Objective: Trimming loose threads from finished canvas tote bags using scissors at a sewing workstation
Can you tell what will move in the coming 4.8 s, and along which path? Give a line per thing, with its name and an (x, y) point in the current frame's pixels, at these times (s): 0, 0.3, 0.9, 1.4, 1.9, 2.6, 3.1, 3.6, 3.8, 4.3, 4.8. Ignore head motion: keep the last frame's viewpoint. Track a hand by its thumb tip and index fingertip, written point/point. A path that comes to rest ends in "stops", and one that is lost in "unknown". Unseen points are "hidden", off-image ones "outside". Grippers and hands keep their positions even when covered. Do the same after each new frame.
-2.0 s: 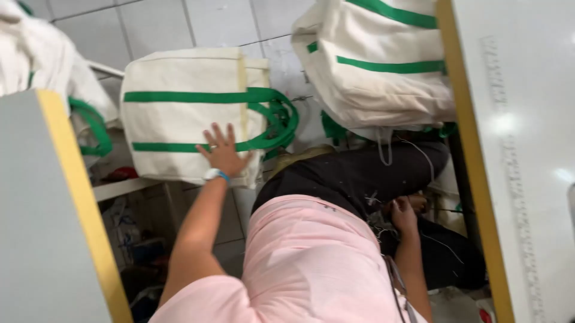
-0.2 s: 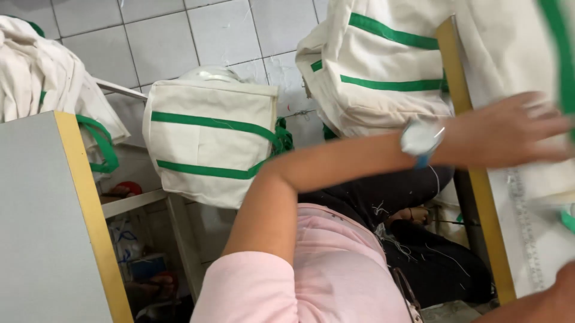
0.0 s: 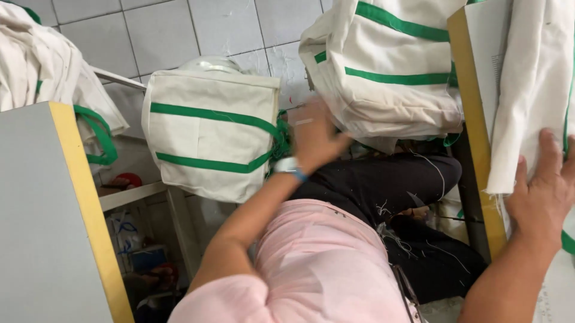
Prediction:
white canvas tote bag with green handles: (541, 99) (523, 96) (551, 108) outside outside outside outside outside outside (574, 81) (567, 80)
white canvas tote bag with green handles: (211, 135) (214, 127) (205, 100) (248, 96) (473, 77) stops
left hand: (354, 141)/(332, 130) (271, 158)/(246, 124) (226, 108)/(226, 88) (333, 68)/(328, 50) (539, 142)/(559, 112) outside outside outside outside (545, 168)/(570, 174) (534, 151)/(570, 171)
right hand: (522, 161)/(542, 132) (526, 151)/(548, 128) (528, 156)/(550, 134) (514, 168)/(562, 146) outside (561, 223)/outside (543, 224)/(543, 218) outside (515, 204)/(545, 191) outside outside

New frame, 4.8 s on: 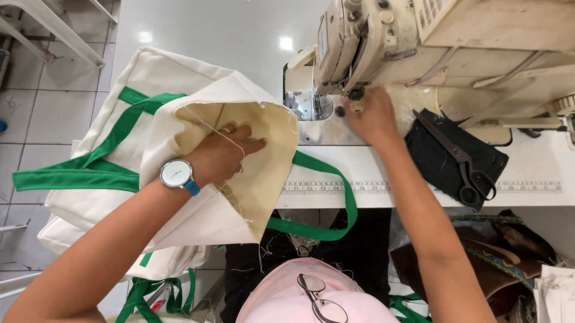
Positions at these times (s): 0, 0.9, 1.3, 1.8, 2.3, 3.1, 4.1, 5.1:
white canvas tote bag with green handles: (180, 148) (186, 140) (182, 133) (181, 124) (232, 155) (237, 151) (235, 141) (237, 145)
left hand: (239, 167)/(262, 142) (273, 145)/(269, 141) (255, 141)/(264, 127) (258, 141)/(271, 126) (307, 126)/(306, 123) (309, 115)/(296, 90) (304, 108)/(295, 86) (301, 131)/(290, 118)
right hand: (347, 106)/(355, 99) (310, 157)/(302, 149) (290, 151)/(281, 134) (285, 167)/(295, 131) (340, 135)/(342, 113) (327, 98)/(334, 102) (500, 121)/(499, 116) (463, 170)/(465, 160)

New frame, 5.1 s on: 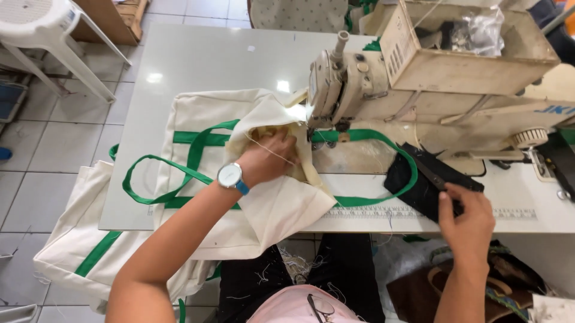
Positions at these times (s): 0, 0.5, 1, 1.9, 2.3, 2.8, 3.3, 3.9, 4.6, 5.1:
white canvas tote bag with green handles: (238, 170) (238, 173) (241, 172) (242, 185) (238, 176) (237, 173) (237, 168) (238, 175) (244, 174) (244, 174)
left hand: (297, 158)/(287, 147) (297, 250)/(276, 237) (293, 269)/(274, 252) (305, 291)/(288, 291) (281, 192)/(286, 169) (283, 211)/(285, 210) (303, 212)/(311, 195) (310, 205)/(313, 211) (2, 248)/outside (333, 283)/(344, 237)
right hand: (443, 195)/(444, 186) (322, 205)/(314, 185) (311, 206)/(307, 203) (315, 218)/(305, 209) (311, 220)/(307, 215) (322, 223)/(320, 223) (339, 236)/(339, 236) (330, 277)/(329, 271) (344, 222)/(337, 205) (352, 239)/(313, 227)

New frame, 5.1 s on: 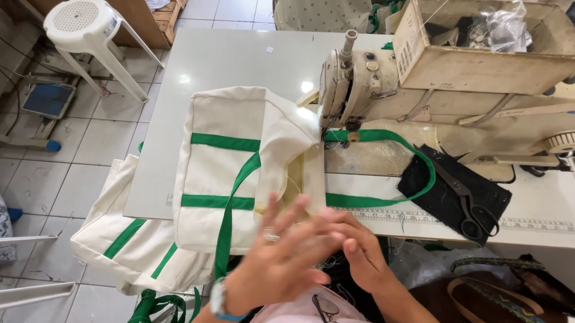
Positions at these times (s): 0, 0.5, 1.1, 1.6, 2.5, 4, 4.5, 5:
large black metal scissors: (461, 191) (461, 191) (461, 191) (461, 191) (471, 189) (469, 188) (483, 195) (471, 185)
left hand: (327, 282)/(340, 237) (358, 288)/(380, 259) (313, 190)/(321, 167) (295, 180)/(287, 180) (300, 156)/(299, 163) (87, 250)/(83, 245) (258, 216)/(262, 190) (321, 229)/(316, 219)
right hand: (350, 241)/(315, 227) (351, 212)/(338, 201) (330, 219)/(324, 212) (342, 220)/(329, 208) (442, 178)/(439, 164) (448, 181)/(445, 164) (458, 178)/(449, 163) (452, 171)/(450, 163)

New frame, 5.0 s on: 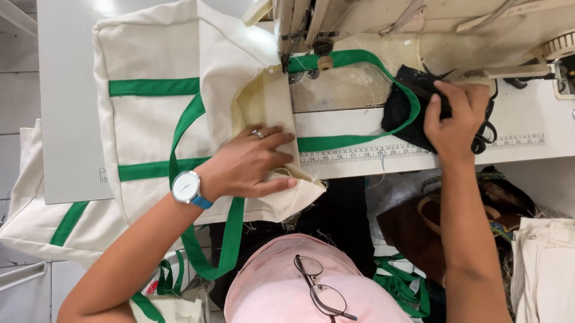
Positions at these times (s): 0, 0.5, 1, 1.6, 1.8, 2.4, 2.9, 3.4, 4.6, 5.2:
white canvas tote bag with green handles: (198, 117) (196, 119) (196, 112) (192, 69) (194, 58) (194, 43) (205, 117) (188, 101) (185, 107) (228, 148)
left hand: (294, 184)/(287, 168) (281, 179)/(279, 156) (260, 159)/(273, 146) (255, 104)/(266, 98) (254, 90)/(264, 85) (190, 85)/(184, 78) (302, 212)/(302, 211) (308, 228)/(288, 194) (223, 194)/(230, 184) (50, 181)/(16, 201)
right hand: (439, 93)/(437, 83) (309, 156)/(293, 151) (298, 158)/(296, 155) (298, 117)/(291, 113) (299, 99)/(291, 97) (309, 96)/(294, 93) (302, 111)/(292, 93) (295, 173)/(294, 170) (286, 167)/(285, 156) (326, 191)/(322, 186)

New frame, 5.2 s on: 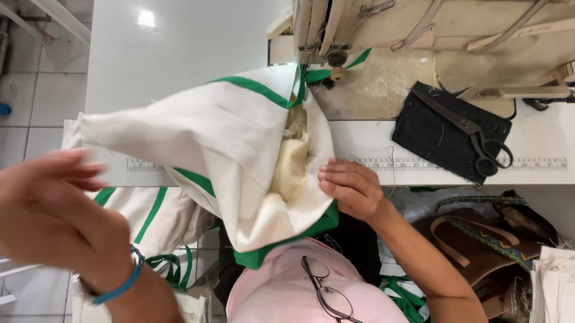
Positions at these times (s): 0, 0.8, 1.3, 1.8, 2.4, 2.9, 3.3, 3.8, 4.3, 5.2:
white canvas tote bag with green handles: (238, 148) (217, 98) (247, 121) (206, 120) (206, 120) (195, 108) (194, 81) (190, 77) (192, 81) (191, 37)
left hand: (82, 158)/(54, 172) (99, 37)/(97, 34) (308, 178)/(325, 165) (237, 146)/(216, 147) (296, 160)/(309, 140) (277, 155)/(295, 142) (274, 128)/(289, 120) (289, 129)/(302, 116) (277, 141)/(292, 132) (274, 86)/(285, 80)
right hand: (324, 190)/(320, 185) (298, 191)/(286, 192) (291, 197)/(294, 203) (285, 198)/(281, 198) (295, 198)/(290, 197) (288, 188)/(281, 186) (286, 164)/(280, 163) (288, 156)/(280, 154) (291, 156)/(288, 156) (295, 101)/(291, 102)

